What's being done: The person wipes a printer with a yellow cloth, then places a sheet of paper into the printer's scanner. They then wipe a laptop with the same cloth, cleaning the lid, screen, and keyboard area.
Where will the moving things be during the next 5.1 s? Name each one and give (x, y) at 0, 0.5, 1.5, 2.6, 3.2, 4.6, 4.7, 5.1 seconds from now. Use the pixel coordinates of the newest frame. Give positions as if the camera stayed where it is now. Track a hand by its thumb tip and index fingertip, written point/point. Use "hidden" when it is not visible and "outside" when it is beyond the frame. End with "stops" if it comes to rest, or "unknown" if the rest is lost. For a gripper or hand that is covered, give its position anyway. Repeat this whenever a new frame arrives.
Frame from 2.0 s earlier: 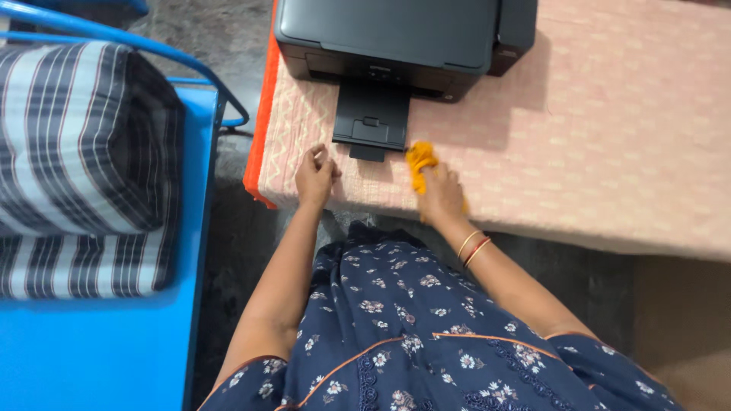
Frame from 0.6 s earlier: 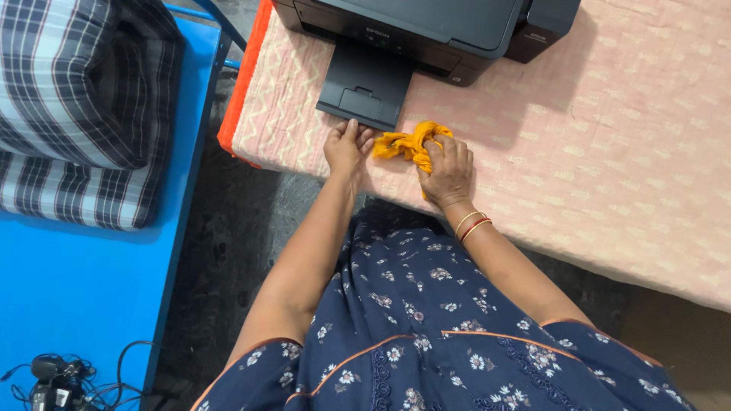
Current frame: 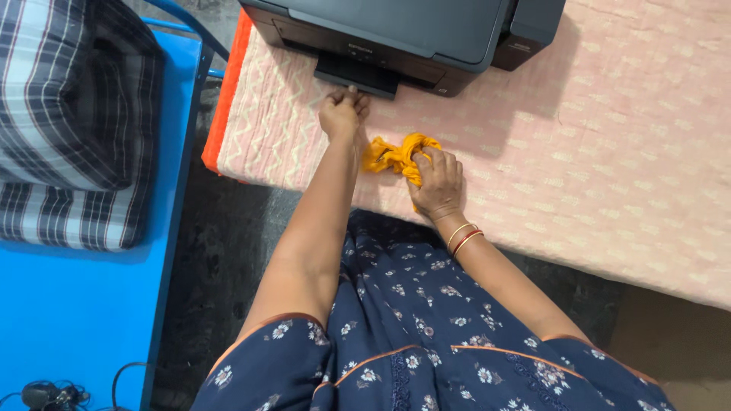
yellow cloth: (405, 158) (408, 153) (407, 174) (362, 165) (376, 362) stops
left hand: (354, 86)/(350, 90) (357, 64)/(352, 69) (324, 222)/(308, 187) (265, 351)/(249, 334) outside outside outside outside
right hand: (408, 175)/(415, 155) (405, 174)/(415, 153) (415, 186)/(422, 163) (372, 149)/(373, 122) outside/(222, 407) outside outside outside

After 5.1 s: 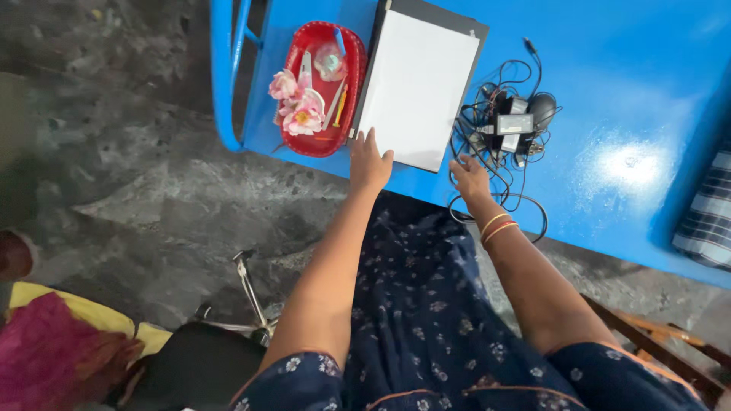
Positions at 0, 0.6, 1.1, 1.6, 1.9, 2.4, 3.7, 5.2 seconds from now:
stack of white paper: (417, 90) (404, 168) (423, 237) (418, 263) (399, 263) (397, 306) (687, 291) outside
left hand: (390, 154)/(369, 129) (400, 243)/(370, 212) (392, 283)/(361, 256) (387, 290)/(371, 281) (366, 299)/(358, 283) (344, 289)/(339, 272) (600, 278)/(594, 243) outside
right hand: (452, 163)/(459, 158) (439, 222)/(444, 216) (437, 295)/(438, 287) (441, 302)/(447, 297) (417, 313)/(424, 296) (430, 290)/(429, 282) (661, 377)/(667, 353) outside

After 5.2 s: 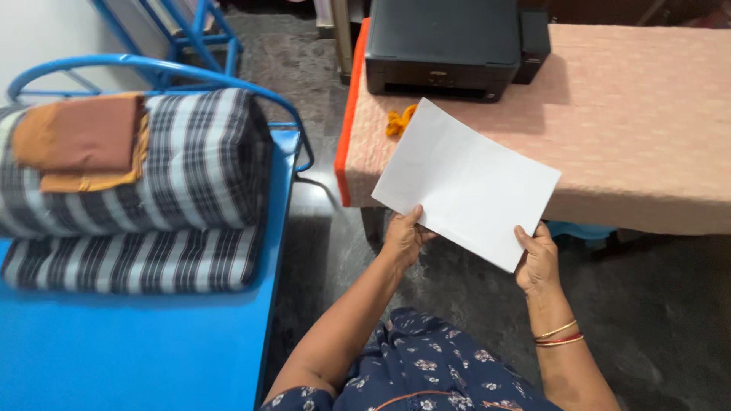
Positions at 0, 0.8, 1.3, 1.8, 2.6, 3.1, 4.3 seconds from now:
stack of white paper: (467, 183) (425, 102) (416, 105) (420, 105) (434, 27) outside outside
dark gray scanner lid: (443, 25) (443, 25) (429, 2) outside outside outside outside
left hand: (418, 206)/(426, 203) (414, 136)/(412, 133) (410, 134)/(411, 132) (412, 132)/(414, 130) (427, 53)/(413, 72) outside outside
right hand: (515, 230)/(516, 216) (483, 116)/(491, 105) (449, 45)/(449, 26) (459, 25)/(460, 12) outside outside (444, 43)/(439, 32)

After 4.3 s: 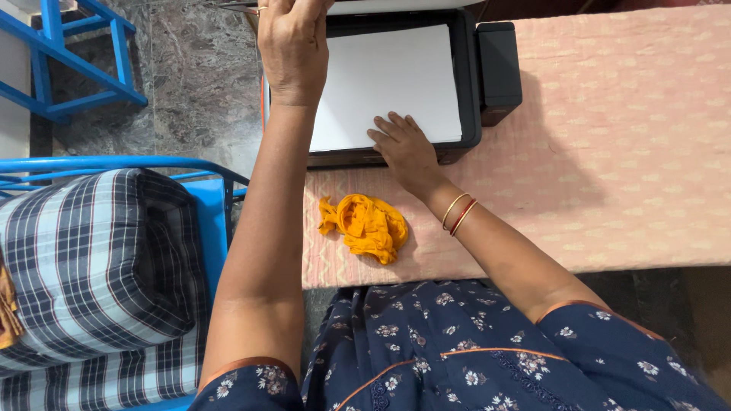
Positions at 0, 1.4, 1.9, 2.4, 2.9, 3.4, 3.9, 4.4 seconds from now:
stack of white paper: (377, 88) (385, 73) (391, 72) (394, 78) hidden hidden hidden hidden
dark gray scanner lid: (371, 5) hidden hidden hidden (388, 73) (390, 76) stops
right hand: (379, 147)/(372, 131) (452, 102)/(462, 74) (452, 114)/(456, 91) (469, 108)/(488, 85) (482, 116)/(490, 96) (461, 131)/(465, 107) (455, 128)/(454, 111) (451, 143)/(454, 122)

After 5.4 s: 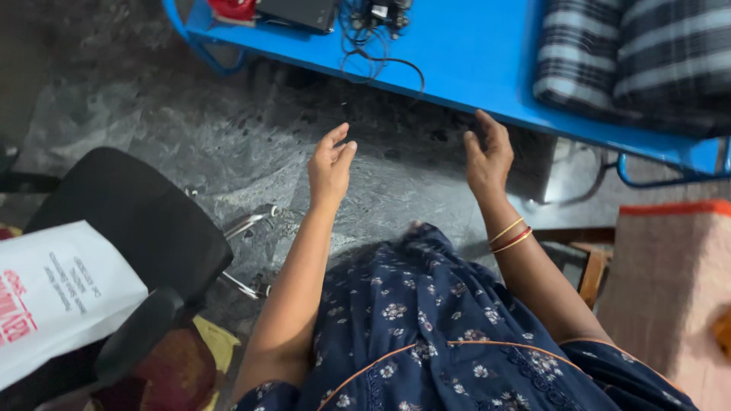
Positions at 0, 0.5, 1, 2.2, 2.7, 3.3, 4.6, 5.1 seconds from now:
black ThinkPad laptop: (297, 11) (297, 11) (297, 11) (322, 139) (322, 158) (557, 245) outside outside
left hand: (354, 145)/(345, 126) (295, 142)/(285, 126) (296, 137)/(290, 127) (305, 156)/(278, 137) (288, 153)/(285, 172) (480, 182)/(472, 207) outside outside
right hand: (469, 135)/(481, 113) (378, 119)/(387, 99) (359, 132)/(367, 127) (343, 192)/(346, 201) (348, 208)/(356, 205) (537, 362)/(552, 333) outside outside

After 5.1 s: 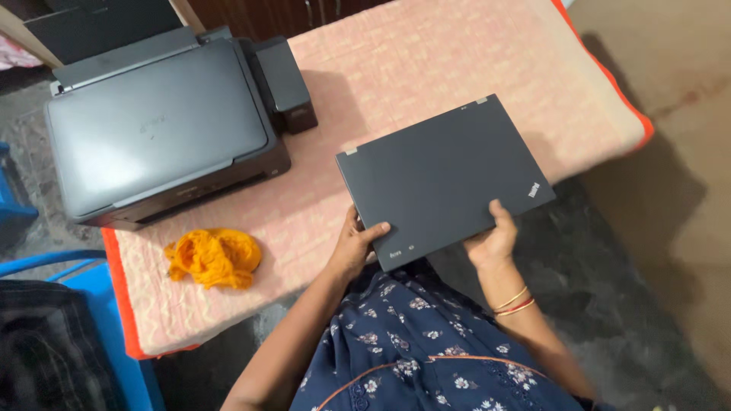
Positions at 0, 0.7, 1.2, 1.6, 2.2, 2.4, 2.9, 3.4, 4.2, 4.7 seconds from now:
yellow cloth: (215, 257) (215, 257) (215, 257) (215, 257) (215, 257) (215, 257) (215, 257) (268, 188) outside outside
black ThinkPad laptop: (445, 180) (411, 63) (392, 49) (387, 47) (387, 50) (388, 54) (410, 33) stops
left hand: (386, 226)/(368, 197) (365, 94)/(355, 92) (345, 85)/(322, 79) (359, 99)/(328, 88) (354, 124)/(329, 102) (355, 126)/(330, 103) (315, 160)/(301, 147) (294, 188)/(282, 183) (375, 93)/(348, 80) (380, 85)/(355, 79)
right hand: (491, 203)/(479, 188) (465, 82)/(462, 78) (447, 75)/(444, 89) (473, 64)/(478, 51) (467, 70)/(467, 57) (470, 73)/(470, 61) (410, 122)/(409, 102) (308, 186)/(302, 158) (455, 27)/outside (360, 44)/(349, 31)

